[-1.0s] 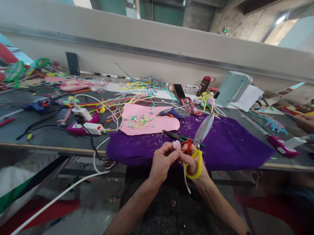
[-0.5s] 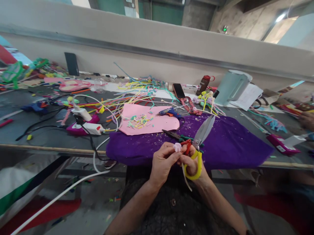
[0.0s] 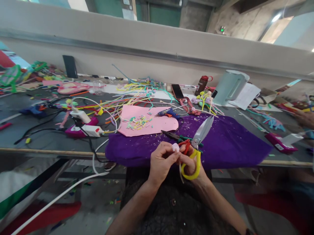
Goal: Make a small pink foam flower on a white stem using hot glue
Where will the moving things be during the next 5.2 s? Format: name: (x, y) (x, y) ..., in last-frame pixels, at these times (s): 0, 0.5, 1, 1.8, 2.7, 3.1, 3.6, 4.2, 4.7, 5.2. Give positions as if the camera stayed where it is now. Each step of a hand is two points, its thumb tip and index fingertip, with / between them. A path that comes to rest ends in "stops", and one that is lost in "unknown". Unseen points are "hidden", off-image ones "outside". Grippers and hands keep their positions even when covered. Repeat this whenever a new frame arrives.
scissors with yellow and red handles: (195, 145) (199, 145) (195, 145) (196, 144) (197, 143) (195, 145) (190, 149) (188, 149) (189, 150) (187, 154)
pink foam flower on white stem: (177, 151) (178, 149) (175, 149) (177, 148) (177, 146) (176, 146) (175, 147) (173, 146) stops
left hand: (179, 154)/(178, 155) (180, 154)/(181, 149) (178, 151)/(179, 152) (178, 154)/(173, 139) (175, 149)/(176, 143) (178, 151)/(177, 149) (179, 151)/(177, 148) (177, 148)/(176, 149) (178, 150)/(178, 146) (176, 151)/(175, 151)

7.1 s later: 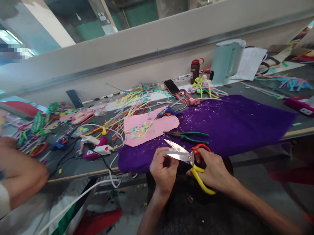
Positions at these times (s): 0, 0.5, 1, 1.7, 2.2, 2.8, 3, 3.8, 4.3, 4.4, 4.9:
scissors with yellow and red handles: (191, 159) (190, 159) (191, 159) (189, 159) (189, 158) (189, 157) (198, 155) (191, 161) (191, 160) (193, 159) (197, 163)
right hand: (191, 171)/(199, 162) (190, 171)/(197, 162) (191, 170)/(196, 160) (190, 169)/(196, 161) (191, 169)/(197, 161) (193, 167)/(196, 159) (197, 168)/(199, 164) (191, 173)/(195, 163) (191, 172)/(195, 159) (193, 170)/(196, 160) (199, 176)/(202, 165)

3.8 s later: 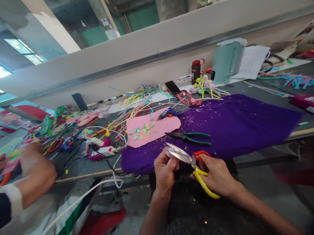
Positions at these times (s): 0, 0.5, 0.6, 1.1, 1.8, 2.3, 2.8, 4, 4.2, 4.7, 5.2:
scissors with yellow and red handles: (193, 161) (193, 161) (195, 160) (199, 164) (197, 163) (195, 162) stops
right hand: (193, 174)/(197, 164) (193, 172)/(197, 160) (195, 171)/(198, 161) (201, 177)/(204, 166) (199, 177)/(201, 159) (198, 174)/(200, 158) (199, 172)/(200, 158) (197, 172)/(200, 157) (196, 173)/(200, 156) (198, 174)/(199, 158) (197, 174)/(200, 160)

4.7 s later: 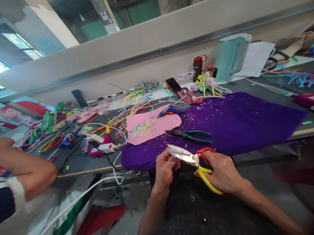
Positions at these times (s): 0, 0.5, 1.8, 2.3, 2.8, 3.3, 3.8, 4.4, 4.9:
scissors with yellow and red handles: (195, 159) (195, 159) (197, 161) (197, 161) (196, 162) (198, 162) (197, 145) (196, 139) (193, 144)
pink foam flower on white stem: (171, 151) (172, 151) (169, 156) (172, 157) (171, 158) (171, 158) (173, 156) (176, 149) (174, 152)
left hand: (177, 155)/(178, 157) (176, 154)/(178, 157) (172, 157)/(176, 157) (173, 159)/(177, 158) (174, 159)/(179, 161) (175, 160)/(179, 159) (175, 158)/(180, 156) (180, 156)/(180, 145) (178, 154)/(178, 153)
right hand: (198, 172)/(200, 156) (197, 172)/(200, 158) (201, 173)/(200, 159) (202, 173)/(202, 161) (200, 174)/(204, 167) (202, 173)/(204, 165) (188, 165)/(188, 157) (182, 156)/(185, 150) (181, 159)/(183, 152)

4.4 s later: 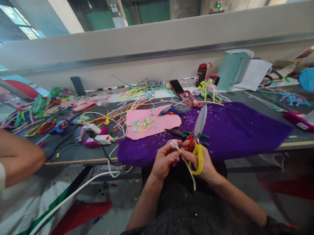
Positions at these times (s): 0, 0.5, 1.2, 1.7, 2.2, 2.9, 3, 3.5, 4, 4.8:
pink foam flower on white stem: (176, 146) (174, 149) (174, 148) (178, 145) (177, 147) (182, 144) (182, 144) (179, 146) (183, 141) (181, 147)
left hand: (179, 154)/(180, 143) (177, 151)/(177, 151) (180, 152)/(180, 148) (179, 149)/(181, 145) (179, 148)/(180, 147) (183, 148)/(185, 148) (183, 148)/(184, 149) (182, 148)/(180, 149) (181, 148)/(183, 145) (184, 151)/(182, 153)
right hand: (182, 153)/(185, 148) (180, 156)/(182, 150) (180, 156)/(182, 150) (182, 151)/(183, 146) (182, 152)/(183, 147) (185, 150)/(184, 145) (185, 150)/(184, 145) (182, 152)/(182, 147) (187, 149)/(188, 143) (185, 154)/(186, 149)

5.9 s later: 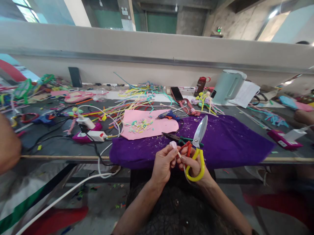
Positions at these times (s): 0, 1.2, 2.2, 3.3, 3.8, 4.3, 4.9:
scissors with yellow and red handles: (196, 145) (195, 144) (201, 154) (192, 149) (193, 149) (194, 149) (199, 161)
pink foam flower on white stem: (174, 148) (174, 146) (168, 146) (173, 149) (173, 151) (174, 150) (157, 146)
left hand: (178, 150)/(179, 149) (178, 151)/(181, 153) (172, 149)/(173, 153) (177, 152)/(176, 155) (176, 154)/(176, 156) (176, 154)/(178, 154) (160, 147)/(161, 149)
right hand: (181, 157)/(183, 153) (181, 156)/(182, 153) (186, 163)/(186, 159) (178, 160)/(179, 157) (177, 160)/(180, 158) (179, 160)/(180, 158) (185, 172)/(188, 167)

